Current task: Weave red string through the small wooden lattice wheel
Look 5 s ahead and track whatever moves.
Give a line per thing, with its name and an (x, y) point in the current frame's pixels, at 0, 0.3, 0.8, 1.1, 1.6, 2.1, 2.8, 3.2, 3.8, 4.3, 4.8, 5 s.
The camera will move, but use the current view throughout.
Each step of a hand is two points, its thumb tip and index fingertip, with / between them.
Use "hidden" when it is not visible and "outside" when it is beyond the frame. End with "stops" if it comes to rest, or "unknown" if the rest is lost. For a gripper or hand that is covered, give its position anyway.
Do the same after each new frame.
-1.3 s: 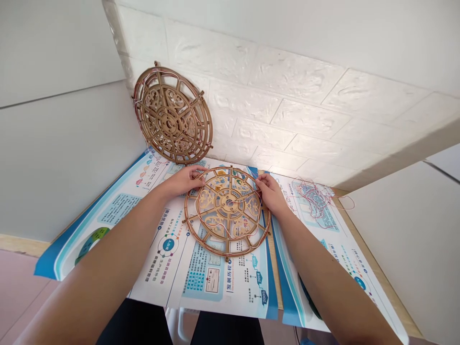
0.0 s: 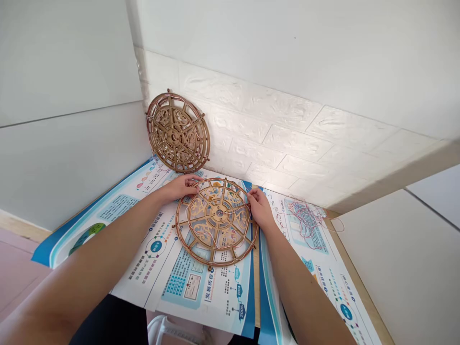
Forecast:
left hand: (204, 193)/(204, 182) (205, 193)/(204, 182) (203, 194)/(204, 182) (200, 194)/(204, 180) (199, 197)/(203, 185) (199, 198)/(205, 188) (198, 197)/(204, 187) (199, 197)/(204, 186) (199, 200)/(204, 188) (201, 199)/(205, 190) stops

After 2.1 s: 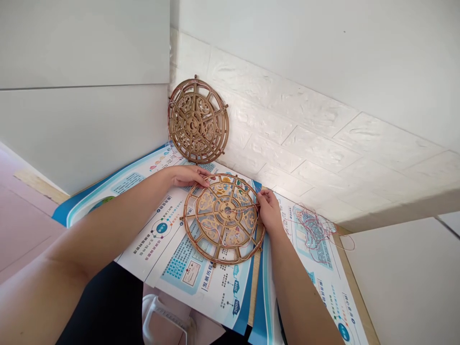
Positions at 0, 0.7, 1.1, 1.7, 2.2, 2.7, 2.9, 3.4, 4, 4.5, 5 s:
small wooden lattice wheel: (224, 217) (224, 218) (225, 219) (225, 220) (225, 220) (224, 220) (224, 220) (224, 220) (225, 222) (223, 221) (233, 196)
left hand: (210, 188)/(216, 181) (209, 188)/(215, 179) (210, 188)/(215, 179) (209, 191)/(215, 180) (211, 190)/(215, 182) (210, 192)/(216, 184) (210, 193)/(215, 185) (209, 195)/(215, 187) (208, 197)/(218, 185) (207, 184)/(215, 181) (204, 175)/(214, 173)
right hand: (256, 191)/(259, 195) (255, 191)/(258, 195) (255, 192)/(259, 195) (256, 193)/(258, 195) (255, 192)/(258, 195) (254, 192)/(258, 195) (255, 192)/(258, 195) (255, 192)/(258, 195) (255, 191)/(259, 195) (250, 191)/(255, 195) (265, 191)/(275, 195)

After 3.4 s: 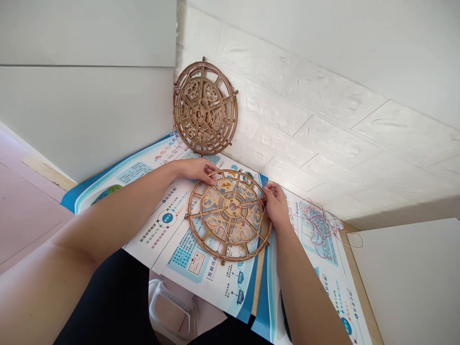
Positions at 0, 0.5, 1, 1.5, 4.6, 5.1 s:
small wooden lattice wheel: (230, 213) (230, 215) (228, 214) (240, 189) (237, 187) (227, 183)
left hand: (215, 187)/(221, 180) (214, 189)/(225, 177) (213, 176)/(221, 173) (211, 167)/(220, 165) unknown
right hand: (262, 186)/(265, 189) (263, 185)/(266, 189) (257, 184)/(262, 189) (273, 185)/(283, 190) (270, 183)/(277, 180) (210, 180)/(211, 175)

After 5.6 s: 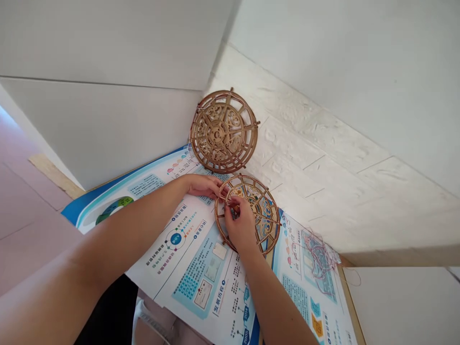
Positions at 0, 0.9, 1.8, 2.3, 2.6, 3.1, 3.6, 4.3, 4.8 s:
thin red string: (224, 196) (227, 197) (226, 197) (227, 196) (226, 196) (227, 198) (227, 196) (238, 200) (240, 206)
right hand: (229, 206)/(228, 198) (237, 206)/(232, 198) (234, 205)/(232, 196) (234, 206)/(229, 199) (229, 209)/(223, 200) (232, 207)/(225, 202) (228, 211)/(226, 197) (252, 206)/(257, 202) (261, 220)/(260, 222)

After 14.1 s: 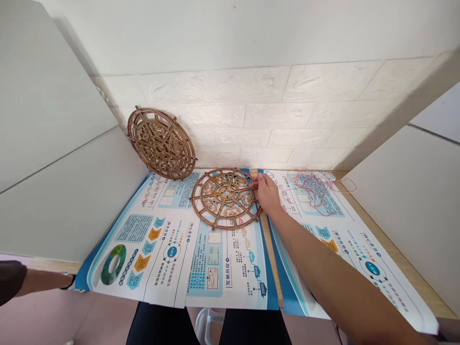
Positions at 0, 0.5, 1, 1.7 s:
right hand: (259, 173)/(253, 182) (261, 172)/(255, 181) (257, 174)/(259, 176) (260, 171)/(260, 172)

